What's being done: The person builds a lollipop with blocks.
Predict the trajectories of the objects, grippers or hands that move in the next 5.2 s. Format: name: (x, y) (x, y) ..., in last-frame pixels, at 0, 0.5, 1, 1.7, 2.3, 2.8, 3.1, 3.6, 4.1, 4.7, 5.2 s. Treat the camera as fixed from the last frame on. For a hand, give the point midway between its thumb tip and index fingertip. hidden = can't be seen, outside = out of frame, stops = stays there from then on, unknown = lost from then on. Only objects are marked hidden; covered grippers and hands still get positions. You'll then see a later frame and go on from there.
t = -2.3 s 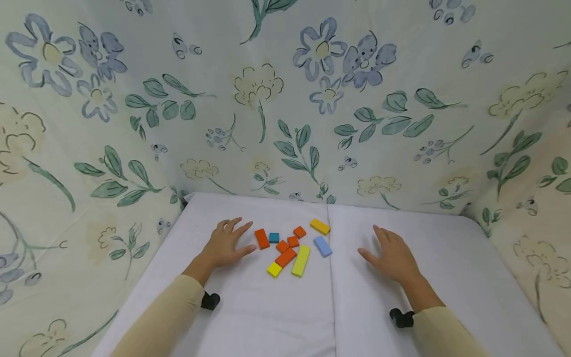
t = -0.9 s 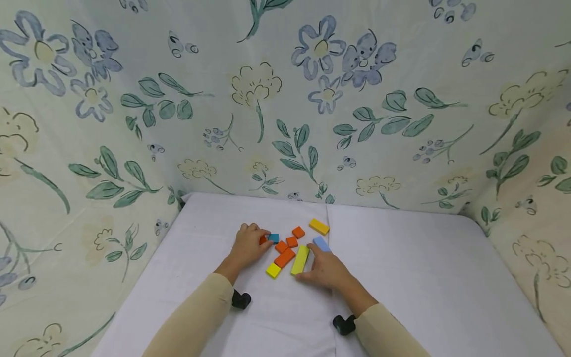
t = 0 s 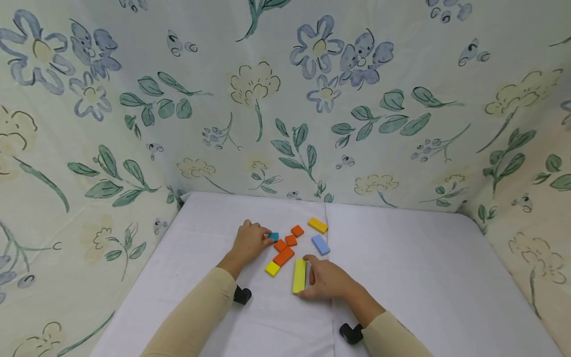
long lime-yellow block: (299, 276) (301, 284) (300, 285) (300, 286) (300, 285) (300, 285) (301, 285) (301, 285) (301, 285) (300, 285) (301, 292)
teal square block: (273, 236) (272, 237) (273, 235) (289, 249) (301, 258) (302, 261) (302, 262) stops
left hand: (276, 239) (275, 238) (275, 237) (291, 251) (302, 261) (304, 263) (304, 264) (307, 275) stops
right hand: (305, 279) (305, 287) (306, 288) (305, 288) (307, 288) (307, 290) (307, 291) (306, 290) (306, 291) (306, 289) (313, 274)

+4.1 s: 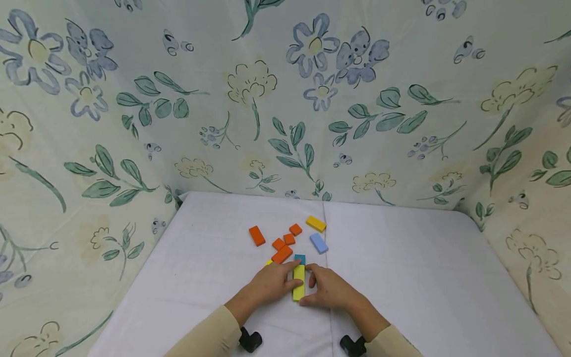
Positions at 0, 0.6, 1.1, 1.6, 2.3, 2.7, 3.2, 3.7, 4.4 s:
light blue rectangular block: (319, 244) (319, 244) (319, 244) (318, 244) (308, 255) (304, 257) stops
right hand: (304, 288) (304, 287) (311, 272) (328, 253) (320, 259) (316, 260) (313, 261) (313, 261) (303, 245)

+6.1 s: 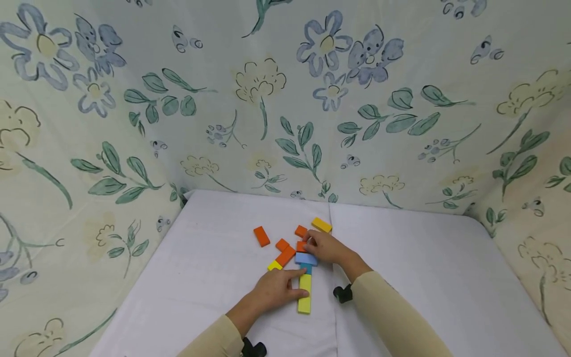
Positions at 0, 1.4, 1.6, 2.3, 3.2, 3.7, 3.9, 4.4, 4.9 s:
small orange-red square block: (301, 231) (301, 231) (301, 231) (302, 232) (313, 244) (312, 247) stops
right hand: (307, 247) (310, 236) (306, 229) (306, 234) (319, 248) (318, 248) (317, 249) (317, 250) (330, 229)

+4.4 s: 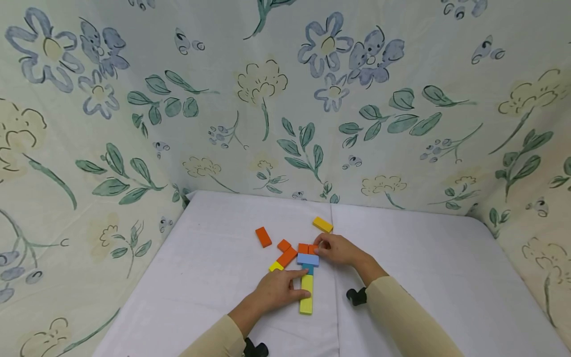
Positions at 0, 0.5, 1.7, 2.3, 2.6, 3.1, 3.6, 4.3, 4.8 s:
golden yellow rectangular block: (323, 225) (322, 225) (321, 229) (324, 244) stops
left hand: (315, 284) (315, 284) (315, 284) (315, 284) (315, 284) (315, 284) (314, 283) (290, 260) (288, 258)
right hand: (319, 251) (332, 230) (327, 233) (329, 247) stops

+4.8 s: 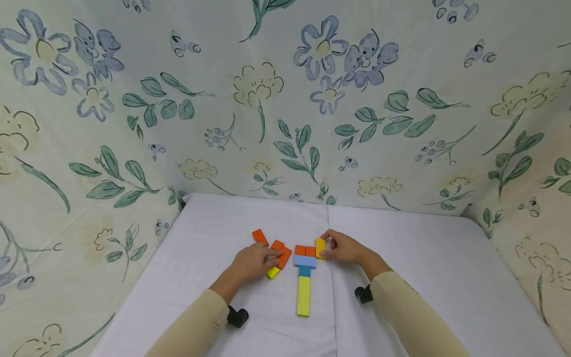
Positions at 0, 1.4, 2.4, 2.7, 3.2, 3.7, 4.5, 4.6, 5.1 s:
orange-red rectangular block: (284, 258) (291, 246) stops
small yellow square block: (272, 273) (272, 273) (272, 273) (271, 269) (272, 271) (273, 270) (291, 258) (296, 254) (309, 238)
left hand: (285, 260) (294, 248) (282, 259) (277, 272) (275, 275) (275, 275) (293, 261) (298, 257) (311, 240)

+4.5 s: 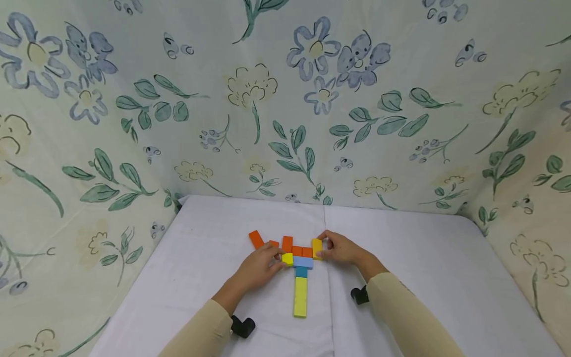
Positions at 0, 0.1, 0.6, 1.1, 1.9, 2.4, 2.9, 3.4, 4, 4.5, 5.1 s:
small yellow square block: (287, 259) (292, 255) (305, 239) stops
small orange-red square block: (273, 244) (273, 244) (273, 244) (273, 244) (273, 244) (273, 244) (274, 244) (274, 246) (273, 248) (273, 247) (286, 241)
left hand: (290, 262) (294, 258) (307, 241) (308, 240) (307, 239) (289, 233) (277, 248) (276, 249) (274, 249) (274, 250) (287, 245)

